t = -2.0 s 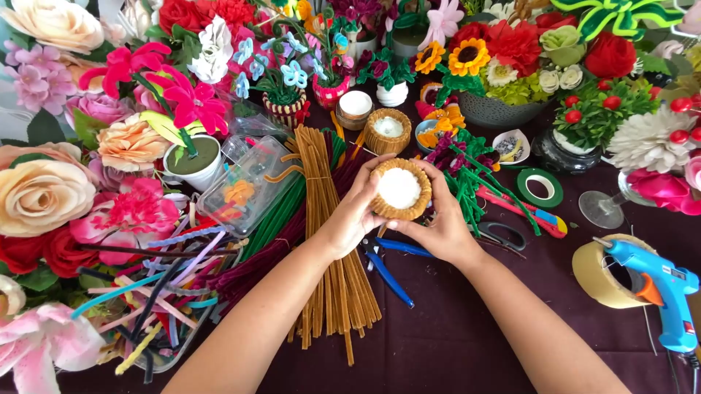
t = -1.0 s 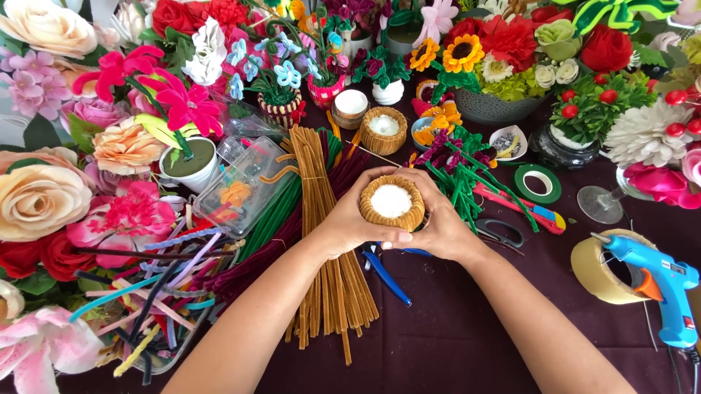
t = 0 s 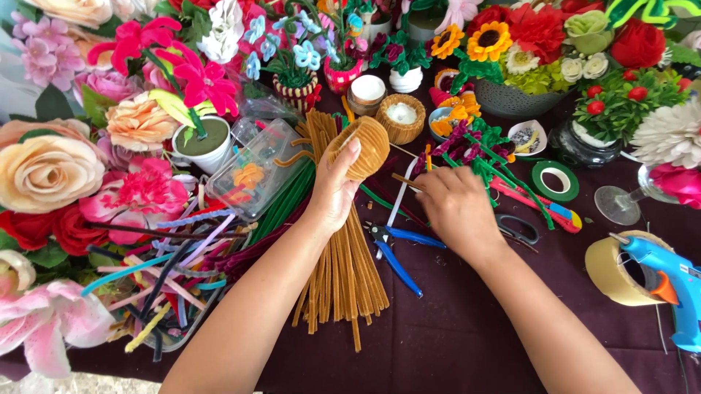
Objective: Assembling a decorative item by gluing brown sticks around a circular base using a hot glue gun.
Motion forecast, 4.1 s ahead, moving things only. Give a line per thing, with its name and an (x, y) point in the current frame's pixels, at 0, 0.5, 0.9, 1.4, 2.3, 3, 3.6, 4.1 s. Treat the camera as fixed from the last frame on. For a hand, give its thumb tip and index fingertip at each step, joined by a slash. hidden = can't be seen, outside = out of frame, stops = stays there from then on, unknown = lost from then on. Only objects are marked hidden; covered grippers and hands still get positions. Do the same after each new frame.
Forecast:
small brown pipe-cleaner pot with white center: (363, 148) (358, 147) (355, 146) (379, 162) (385, 170) (372, 167) (394, 184) (416, 190)
single brown pipe cleaner: hidden (356, 305) (403, 303) (539, 157) outside outside outside hidden
left hand: (357, 142)/(360, 131) (360, 142)/(356, 129) (361, 145)/(352, 128) (399, 183)/(376, 140) (393, 185)/(382, 139) (367, 177)/(364, 141) (414, 204)/(391, 155) (446, 208)/(436, 184)
right hand: (421, 192)/(420, 186) (361, 269)/(354, 277) (394, 296)/(384, 297) (544, 166)/(525, 158) outside (671, 374)/(684, 391) outside outside

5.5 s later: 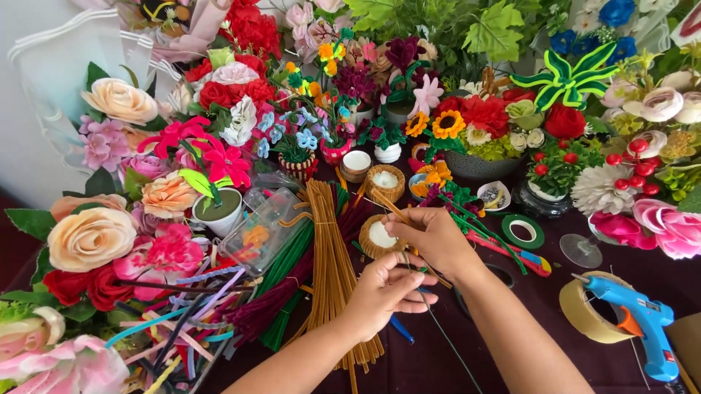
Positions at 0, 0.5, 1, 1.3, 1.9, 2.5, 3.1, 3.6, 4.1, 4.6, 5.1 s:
single brown pipe cleaner: (422, 246) (410, 232) (414, 254) (400, 237) (412, 251) (403, 238) (403, 241) (469, 294) (463, 284) (467, 290) (462, 276)
thin green floral wire: (440, 326) (419, 319) (409, 311) (409, 309) (412, 309) (412, 311) (413, 311) (417, 318) stops
left hand: (420, 276)/(424, 267) (395, 254)/(391, 229) (384, 239)/(384, 226) (385, 244)/(383, 226) (394, 250)/(384, 221) (392, 250)/(384, 232) (390, 250)/(383, 238) (388, 246)/(383, 238) (392, 253)/(383, 235) (394, 249)/(384, 234) (393, 251)/(379, 229)
right hand: (387, 224)/(383, 227) (385, 239)/(383, 243) (394, 226)/(386, 223) (392, 228)/(383, 224) (400, 228)/(394, 225) (390, 232)/(381, 233) (393, 234)/(384, 235) (384, 239)/(382, 239) (382, 243)/(389, 241) (383, 240)/(383, 238) (387, 239)/(387, 230)

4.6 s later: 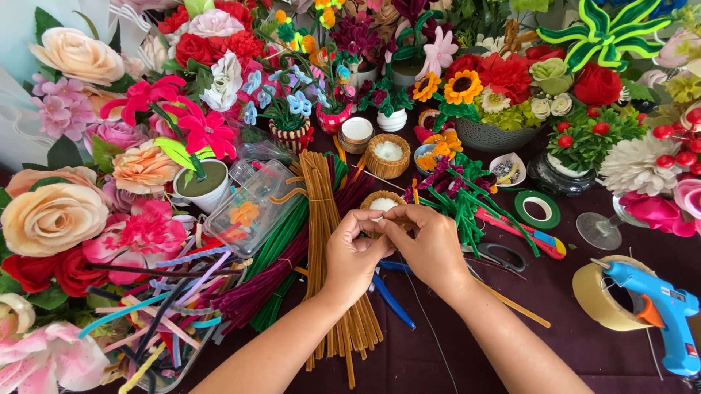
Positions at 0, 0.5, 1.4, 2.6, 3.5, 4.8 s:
single brown pipe cleaner: (478, 280) (472, 264) (482, 279) (490, 281) (259, 193) (333, 209)
thin green floral wire: (423, 308) (420, 308) (421, 309) (424, 313) hidden (492, 161)
left hand: (397, 233)/(386, 215) (395, 235)/(380, 210) (397, 235)/(383, 207) (379, 234)/(378, 234) (244, 186)/(244, 211) (323, 198)/(330, 221)
right hand: (385, 223)/(385, 221) (389, 221)/(389, 211) (395, 223)/(405, 202) (398, 239)/(392, 241) (269, 182)/(293, 186) (334, 202)/(332, 207)

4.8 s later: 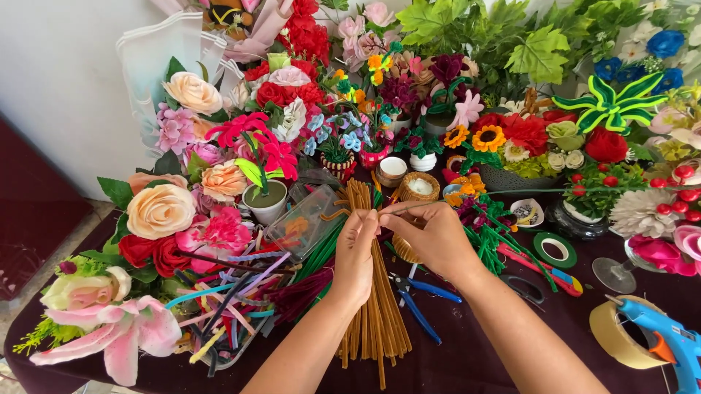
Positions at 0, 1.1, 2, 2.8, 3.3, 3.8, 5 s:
single brown pipe cleaner: (382, 222) (463, 278) (411, 237) (476, 288) (410, 235) (412, 239) (415, 234)
thin green floral wire: (515, 192) (487, 122) (445, 163) (431, 146) (464, 148) (449, 153) (439, 142)
left hand: (374, 213)/(378, 232) (402, 225)/(401, 225) (408, 238)/(411, 244) (411, 242)/(414, 246) (410, 240)/(406, 231) (408, 238)/(412, 245) (414, 242)/(409, 236)
right hand: (385, 214)/(382, 220) (410, 224)/(411, 232) (412, 230)/(406, 224) (414, 230)/(402, 230) (414, 228)/(409, 230) (413, 224)/(403, 226) (415, 224)/(408, 229)

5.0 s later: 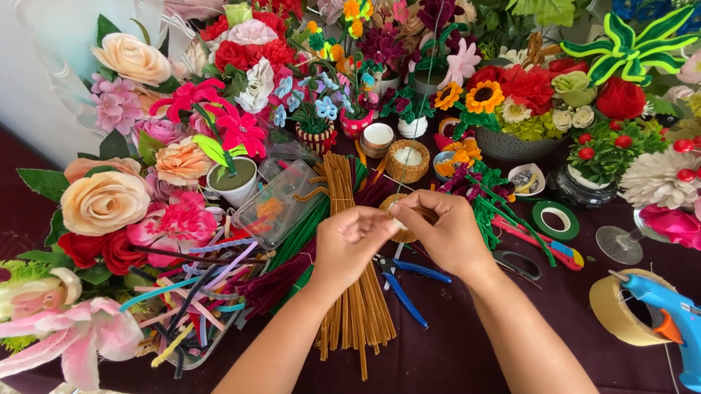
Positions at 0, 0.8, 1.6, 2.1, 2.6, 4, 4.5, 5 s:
single brown pipe cleaner: (396, 219) (394, 216) (396, 222) (392, 216) (398, 222) (487, 201) (472, 116) (475, 107)
thin green floral wire: (422, 109) (436, 110) (415, 113) (454, 127) (412, 108) (389, 109) (359, 155) (393, 188)
left hand: (396, 228)/(391, 221) (391, 224)/(386, 203) (398, 230)/(396, 226) (389, 223)/(393, 223) (394, 228)/(391, 216) (389, 228)/(388, 224) (397, 212)/(396, 211) (429, 223)/(433, 214)
right hand: (395, 208)/(387, 214) (399, 204)/(392, 208) (394, 208)/(387, 215) (400, 208)/(395, 216) (396, 209)/(387, 212) (452, 194)/(444, 190) (441, 205)/(428, 203) (430, 236)/(423, 241)

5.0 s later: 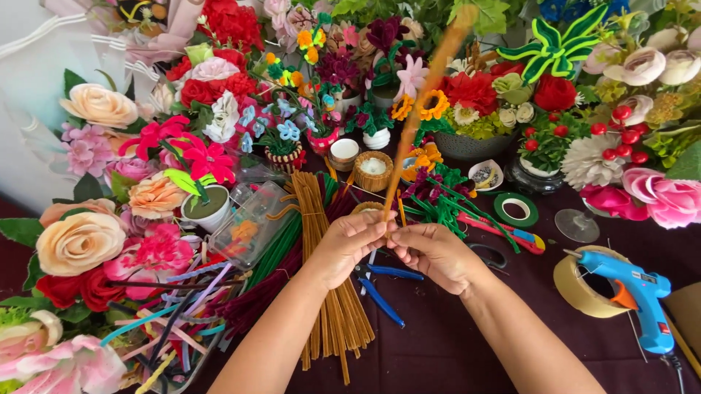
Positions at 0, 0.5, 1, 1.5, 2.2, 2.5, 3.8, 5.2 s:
single brown pipe cleaner: (415, 115) (383, 116) (350, 125) (361, 123) (402, 145) (462, 173) (421, 137) (407, 123)
thin green floral wire: (353, 197) (342, 203) (340, 210) (337, 214) (336, 215) (344, 237) (355, 196) (348, 201)
left hand: (388, 226)/(393, 217) (386, 233)/(388, 231) (384, 232)/(383, 230) (381, 228)/(379, 226) (388, 239)/(390, 240) (415, 267)/(417, 271) (391, 211)/(390, 211) (391, 212)/(391, 211)
right hand: (393, 238)/(387, 243) (384, 243)/(380, 256) (383, 236)/(377, 256) (385, 236)/(377, 256) (387, 255)/(378, 267) (410, 276)/(406, 293) (384, 230)/(389, 252) (391, 219)/(385, 242)

